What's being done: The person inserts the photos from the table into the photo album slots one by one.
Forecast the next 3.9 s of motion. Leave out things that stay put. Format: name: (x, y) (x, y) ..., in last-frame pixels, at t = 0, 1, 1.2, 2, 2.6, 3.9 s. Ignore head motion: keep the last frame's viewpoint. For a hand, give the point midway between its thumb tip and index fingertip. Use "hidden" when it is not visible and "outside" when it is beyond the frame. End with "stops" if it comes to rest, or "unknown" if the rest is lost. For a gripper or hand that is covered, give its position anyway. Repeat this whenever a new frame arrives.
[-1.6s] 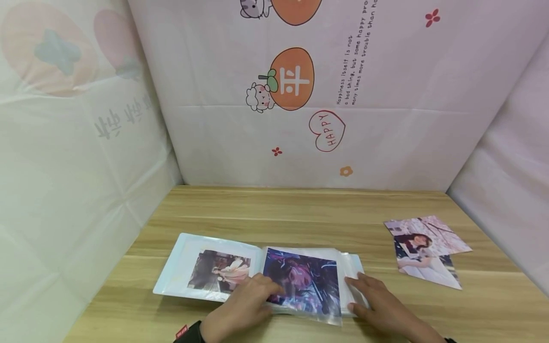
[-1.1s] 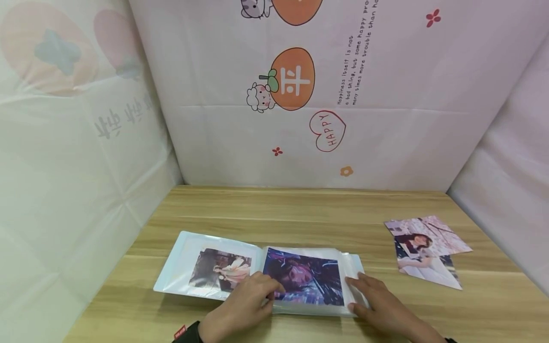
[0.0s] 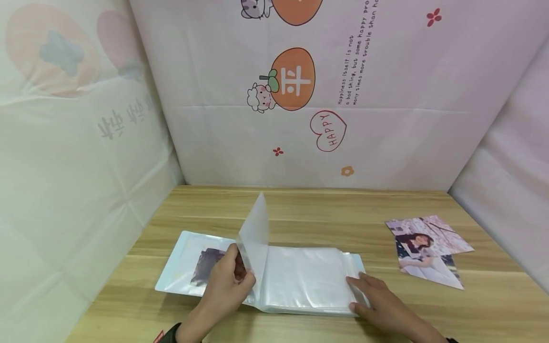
left hand: (254, 267) (216, 241) (203, 242) (187, 268) (188, 282) (192, 292)

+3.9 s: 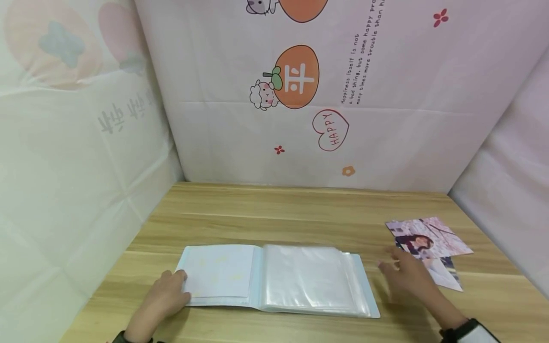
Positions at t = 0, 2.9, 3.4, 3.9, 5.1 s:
pink cherry blossom photo of woman in dark top: (429, 237) hidden (425, 245) (409, 236) (357, 241)

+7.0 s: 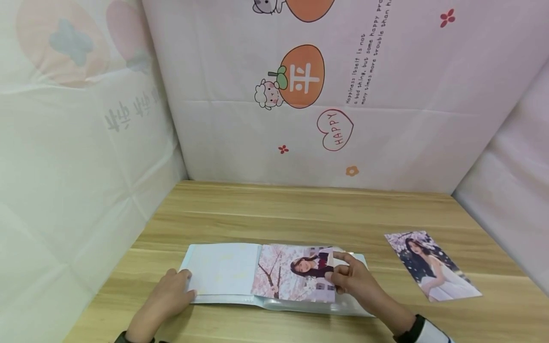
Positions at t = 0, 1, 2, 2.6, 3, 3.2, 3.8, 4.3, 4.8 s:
pink cherry blossom photo of woman in dark top: (295, 273) (289, 274) (273, 275) (264, 275) (257, 275) (252, 274) (238, 273) (229, 273) (225, 273)
right hand: (334, 264) (331, 264) (313, 265) (305, 268) (299, 270) (295, 270) (281, 269) (273, 273) (267, 275)

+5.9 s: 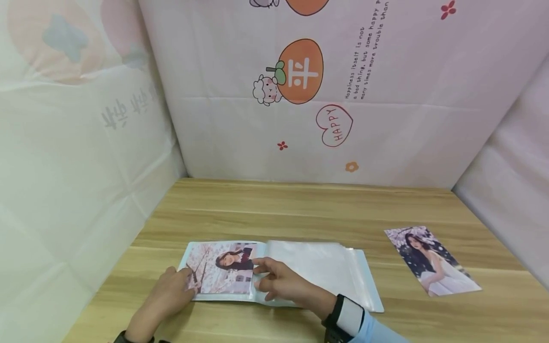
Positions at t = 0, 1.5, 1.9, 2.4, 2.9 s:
left hand: (199, 282) (200, 282) (204, 280) (237, 296) (234, 301)
right hand: (258, 272) (347, 275) stops

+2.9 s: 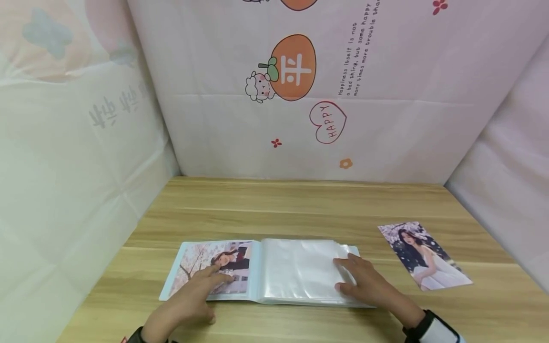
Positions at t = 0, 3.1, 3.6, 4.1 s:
photo of woman in white dress: (423, 254) hidden (381, 233) (348, 240)
left hand: (228, 301) (234, 295) (235, 288) (240, 285)

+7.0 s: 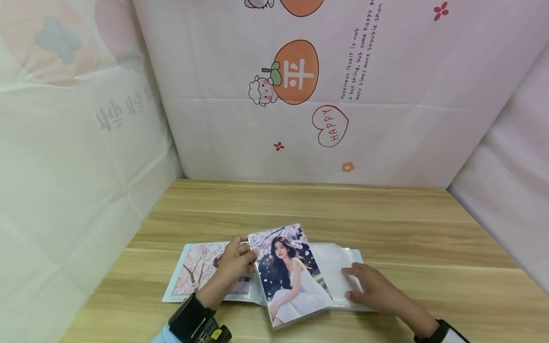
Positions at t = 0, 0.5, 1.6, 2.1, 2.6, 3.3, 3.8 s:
photo of woman in white dress: (287, 273) (283, 271) (221, 251) (222, 253) (226, 257) stops
left hand: (261, 245) (255, 247) (193, 253) (194, 256) (197, 255) (193, 260) (191, 260)

